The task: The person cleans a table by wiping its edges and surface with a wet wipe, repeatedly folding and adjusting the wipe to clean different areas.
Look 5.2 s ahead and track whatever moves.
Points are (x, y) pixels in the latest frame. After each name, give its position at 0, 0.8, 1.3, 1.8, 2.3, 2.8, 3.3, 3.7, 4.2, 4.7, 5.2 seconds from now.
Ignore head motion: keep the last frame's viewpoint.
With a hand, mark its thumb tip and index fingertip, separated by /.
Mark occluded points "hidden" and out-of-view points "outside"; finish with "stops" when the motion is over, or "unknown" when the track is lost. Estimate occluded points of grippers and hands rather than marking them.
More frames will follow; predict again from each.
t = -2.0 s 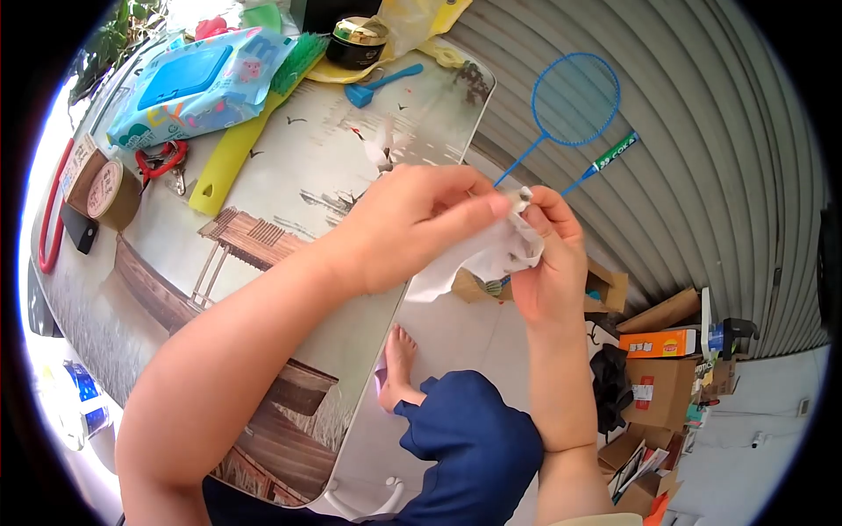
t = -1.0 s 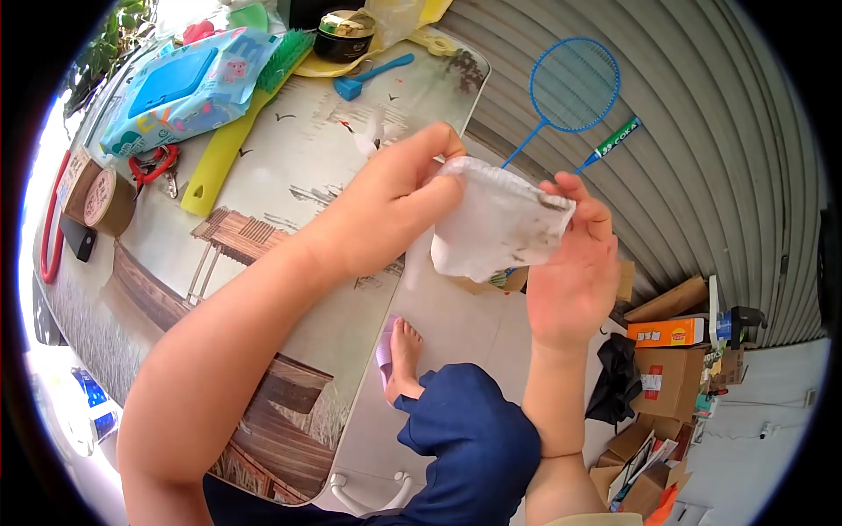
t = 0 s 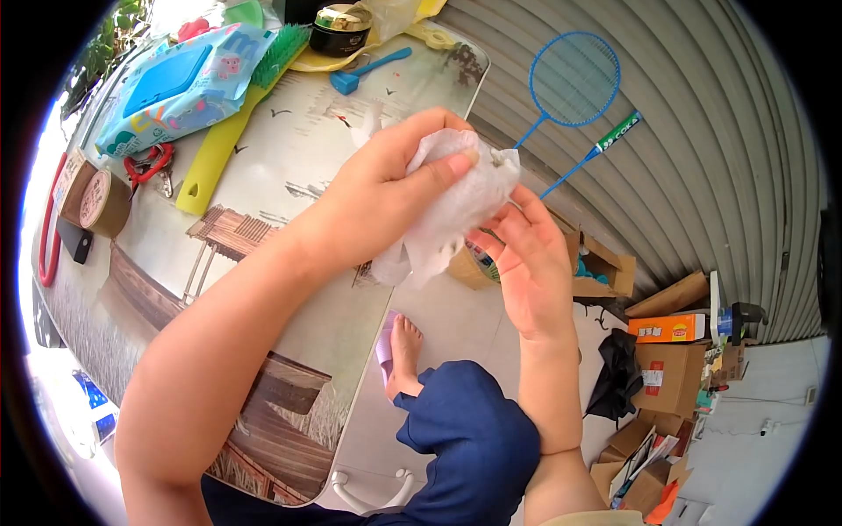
white wet wipe: (454, 204) (460, 228) (525, 190) (484, 108) (490, 135) (499, 99) (494, 116) (496, 120) (494, 122) (493, 118) (494, 114)
left hand: (469, 160)/(473, 153) (430, 202)/(462, 208) (460, 230)/(473, 220) (456, 231)/(467, 222) (453, 232)/(464, 223) (457, 231)/(462, 226) (454, 233)/(460, 228) (447, 233)/(463, 224) (453, 233)/(462, 229) (455, 234)/(459, 232) (456, 212)/(453, 216)
right hand: (511, 215)/(495, 179) (537, 211)/(521, 199) (572, 151)/(559, 147) (492, 79)/(481, 66) (498, 110)/(493, 103) (500, 64)/(490, 54) (498, 82)/(486, 71) (495, 85)/(483, 76) (492, 83)/(482, 75) (492, 84)/(480, 76) (497, 78)/(483, 68)

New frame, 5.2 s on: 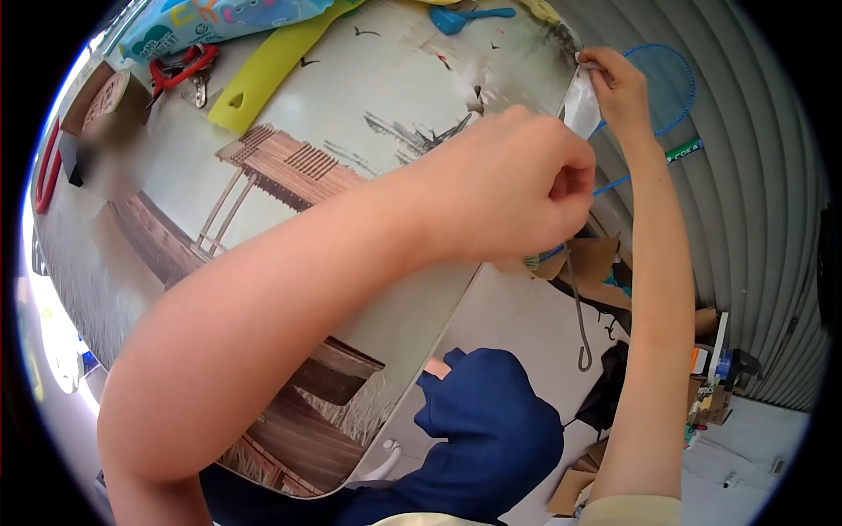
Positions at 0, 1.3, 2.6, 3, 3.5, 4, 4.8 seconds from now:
white wet wipe: (581, 103) (475, 339) (492, 422) (547, 289) (574, 181) (538, 210) (489, 300)
left hand: (567, 200)/(557, 203) (563, 123)/(556, 127) (438, 424)/(437, 396) (451, 427)/(477, 411) (400, 383)/(389, 361) (361, 366)/(341, 332) (313, 325)/(271, 276)
right hand: (593, 68)/(582, 53) (495, 293)/(493, 271) (532, 391)/(532, 380) (488, 406)/(497, 365) (585, 164)/(589, 150) (549, 170)/(547, 161) (519, 256)/(500, 256)

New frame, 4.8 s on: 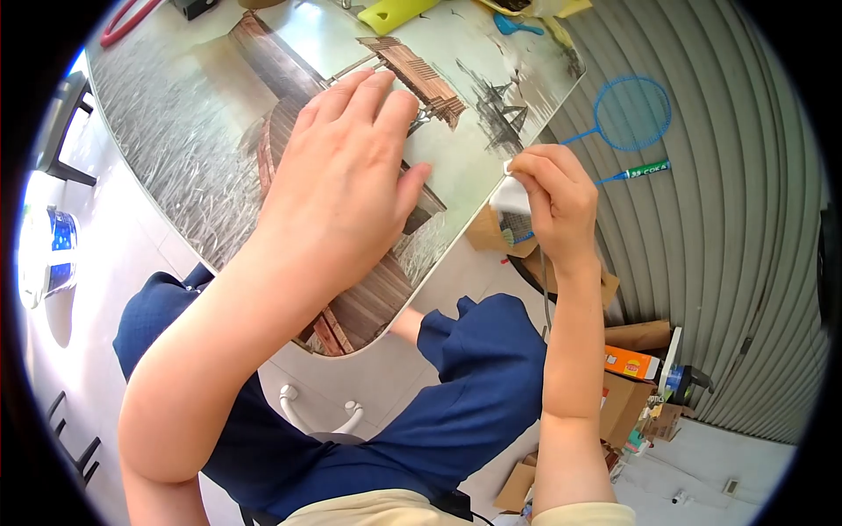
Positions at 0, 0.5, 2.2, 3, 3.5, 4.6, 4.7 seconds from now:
white wet wipe: (510, 193) (518, 184) (508, 210) (500, 214) (497, 216) (510, 197) (500, 220)
right hand: (533, 166)/(524, 160) (534, 164)/(527, 155) (522, 178)/(515, 172) (519, 190)/(509, 181) (517, 194)/(506, 185) (529, 172)/(521, 164) (519, 183)/(511, 176)

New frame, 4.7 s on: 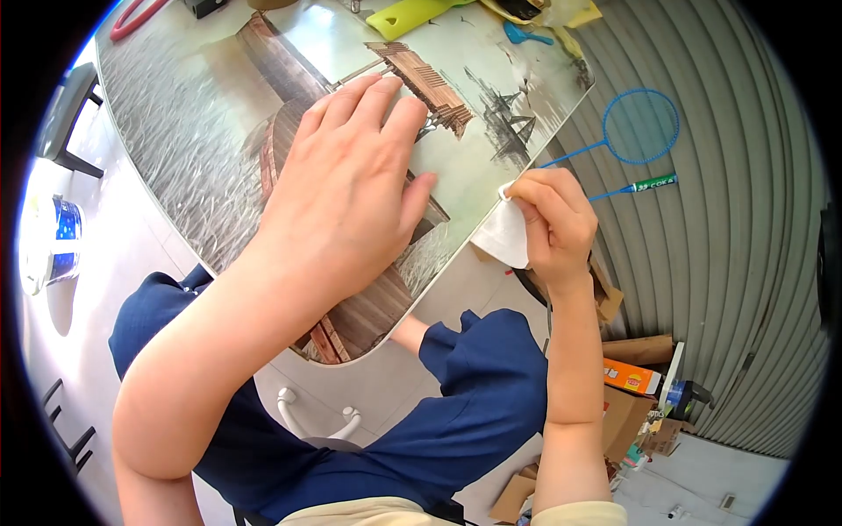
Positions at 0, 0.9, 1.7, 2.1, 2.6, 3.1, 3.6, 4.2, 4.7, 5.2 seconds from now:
white wet wipe: (504, 231) (480, 257) (490, 254) (493, 245) (484, 239) (464, 243) (429, 284) (440, 293) (454, 278) (432, 283)
right hand: (525, 194)/(516, 188) (500, 233)/(488, 224) (503, 228)/(492, 220) (508, 226)/(497, 216) (495, 229)/(487, 225) (480, 256)/(471, 245) (451, 286)/(440, 279) (434, 302)/(443, 284) (466, 269)/(453, 264) (456, 285)/(442, 275)

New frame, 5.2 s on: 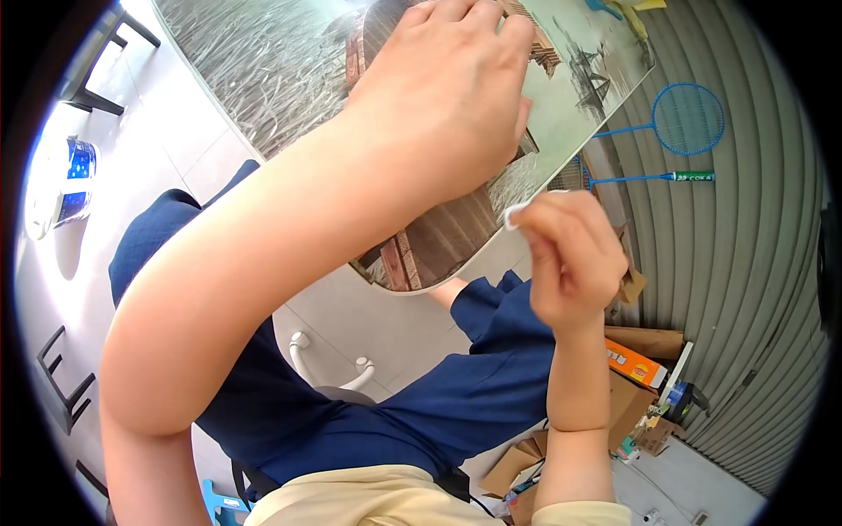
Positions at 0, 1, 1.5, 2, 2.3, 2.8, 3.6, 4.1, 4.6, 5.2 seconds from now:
white wet wipe: (513, 216) (515, 228) (528, 230) (518, 234) (521, 229) (518, 242) (500, 229) (521, 230) (508, 244) (512, 240)
right hand: (535, 222)/(528, 207) (503, 237)/(526, 214) (503, 232)/(541, 198) (498, 237)/(527, 213) (509, 229)/(530, 207) (547, 213)/(536, 199) (497, 246)/(509, 226) (497, 235)/(528, 208) (491, 242)/(524, 217) (508, 234)/(523, 211)

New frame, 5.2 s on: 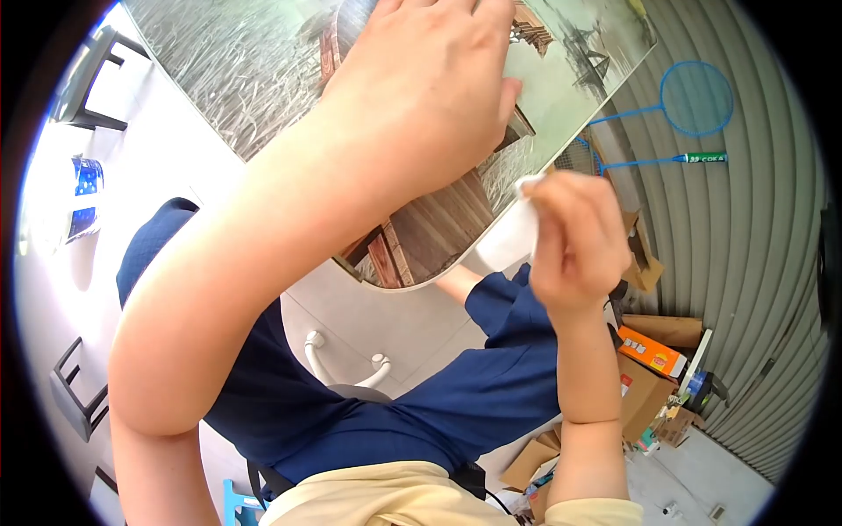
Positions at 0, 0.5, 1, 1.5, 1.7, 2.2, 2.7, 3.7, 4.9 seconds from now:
white wet wipe: (512, 230) (492, 232) (505, 229) (487, 257) (533, 192) (533, 203) (502, 239) (498, 234) (568, 225)
right hand: (508, 224)/(521, 199) (499, 232)/(511, 213) (500, 230)/(519, 205) (492, 235)/(507, 217) (520, 201)/(537, 180) (483, 245)/(497, 226) (488, 233)/(502, 223) (481, 242)/(496, 227) (593, 186)/(609, 171)

